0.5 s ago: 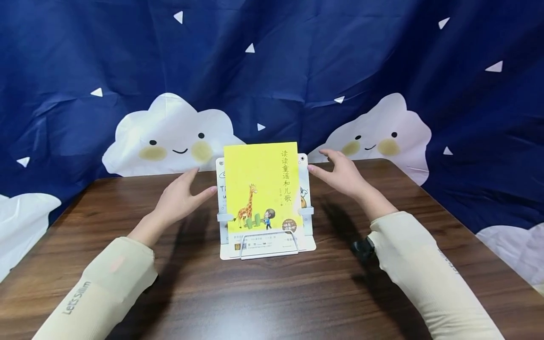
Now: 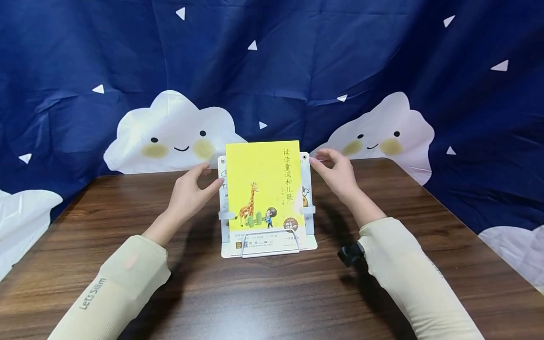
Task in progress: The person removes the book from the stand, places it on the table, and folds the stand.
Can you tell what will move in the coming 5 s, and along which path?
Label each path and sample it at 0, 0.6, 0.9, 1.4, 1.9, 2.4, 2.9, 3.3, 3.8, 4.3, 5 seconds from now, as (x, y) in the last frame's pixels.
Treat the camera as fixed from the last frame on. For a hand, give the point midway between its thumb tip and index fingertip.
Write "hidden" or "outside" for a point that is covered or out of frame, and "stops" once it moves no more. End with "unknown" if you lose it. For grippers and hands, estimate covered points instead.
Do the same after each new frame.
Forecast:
yellow children's book: (265, 193) (265, 193) (265, 193) (265, 193) (265, 193) (265, 192) (265, 192) (264, 187) (265, 181) (266, 169) (266, 159)
left hand: (222, 172) (230, 181) (232, 185) (234, 190) (236, 193) (236, 193) (235, 193) (235, 189) (235, 182) (235, 172) (234, 162)
right hand: (319, 156) (311, 170) (310, 176) (308, 182) (307, 185) (305, 185) (305, 184) (304, 180) (305, 172) (307, 163) (309, 150)

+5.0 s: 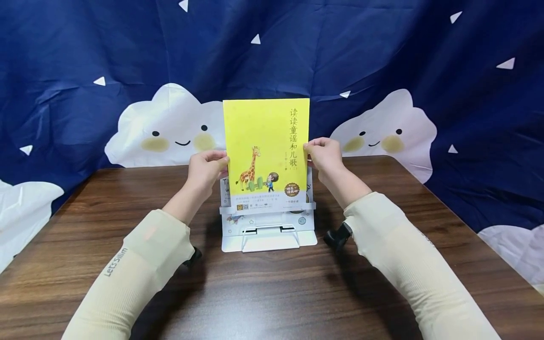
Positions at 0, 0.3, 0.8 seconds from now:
yellow children's book: (268, 155) (267, 150) (275, 140)
left hand: (235, 158) (234, 152) (241, 142)
right hand: (311, 147) (312, 141) (320, 128)

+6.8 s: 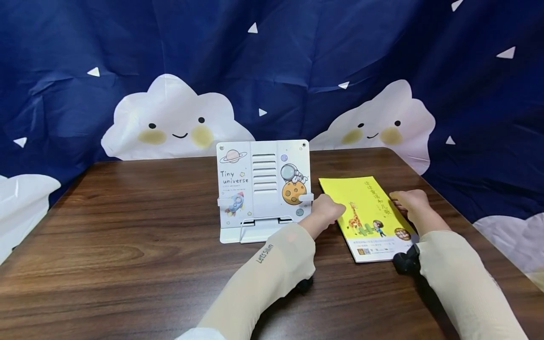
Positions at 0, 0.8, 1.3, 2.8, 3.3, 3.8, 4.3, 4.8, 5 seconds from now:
left hand: (341, 209) (340, 209) (343, 205) (284, 168) (261, 167) (233, 170) (221, 176) (226, 184) (227, 182)
right hand: (398, 195) (397, 192) (386, 179) (341, 162) (324, 169) (317, 174) (313, 181) stops

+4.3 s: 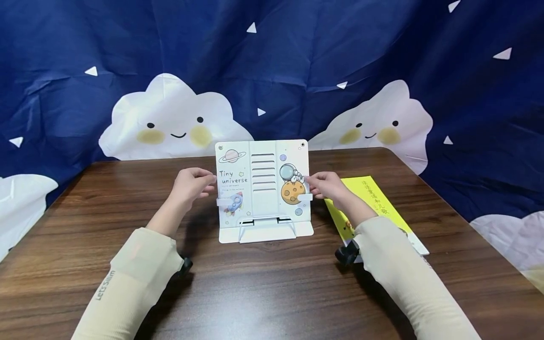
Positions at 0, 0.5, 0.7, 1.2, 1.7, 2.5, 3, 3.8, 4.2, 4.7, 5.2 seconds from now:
white folding book stand: (264, 190) (264, 190) (264, 189) (264, 190) (261, 189) (254, 190) (252, 192) (249, 195) stops
left hand: (221, 176) (225, 184) (226, 182) (227, 184) (224, 187) (221, 195) (221, 204) (228, 221) (234, 225) (244, 225) (252, 225)
right hand: (312, 180) (310, 183) (310, 184) (310, 184) (306, 181) (298, 175) (293, 172) (282, 168) (277, 167) (269, 165) (264, 164)

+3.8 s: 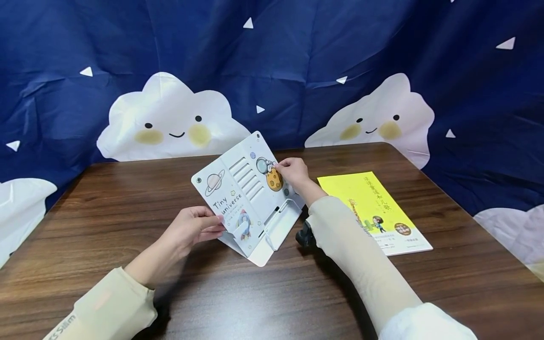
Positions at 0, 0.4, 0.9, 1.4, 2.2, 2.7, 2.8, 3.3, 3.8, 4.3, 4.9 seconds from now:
left hand: (228, 221) (235, 225) (244, 225) (253, 224) (263, 226) (263, 226) (263, 226) (260, 225) (249, 219) (234, 198) (243, 196)
right hand: (282, 166) (277, 165) (269, 163) (264, 162) (257, 163) (256, 162) (257, 163) (261, 160) (269, 164) (265, 184) (255, 209)

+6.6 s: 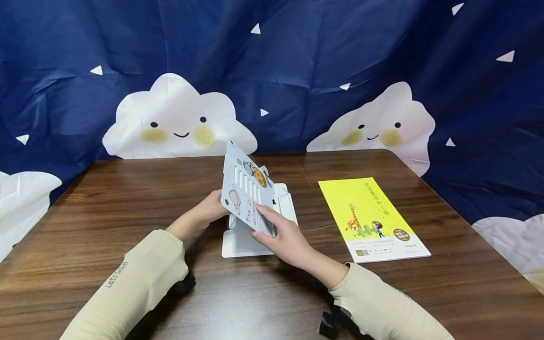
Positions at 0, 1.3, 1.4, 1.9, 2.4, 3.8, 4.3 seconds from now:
left hand: (250, 200) (249, 197) (249, 197) (254, 198) (259, 200) (263, 212) (264, 213)
right hand: (259, 219) (273, 214) stops

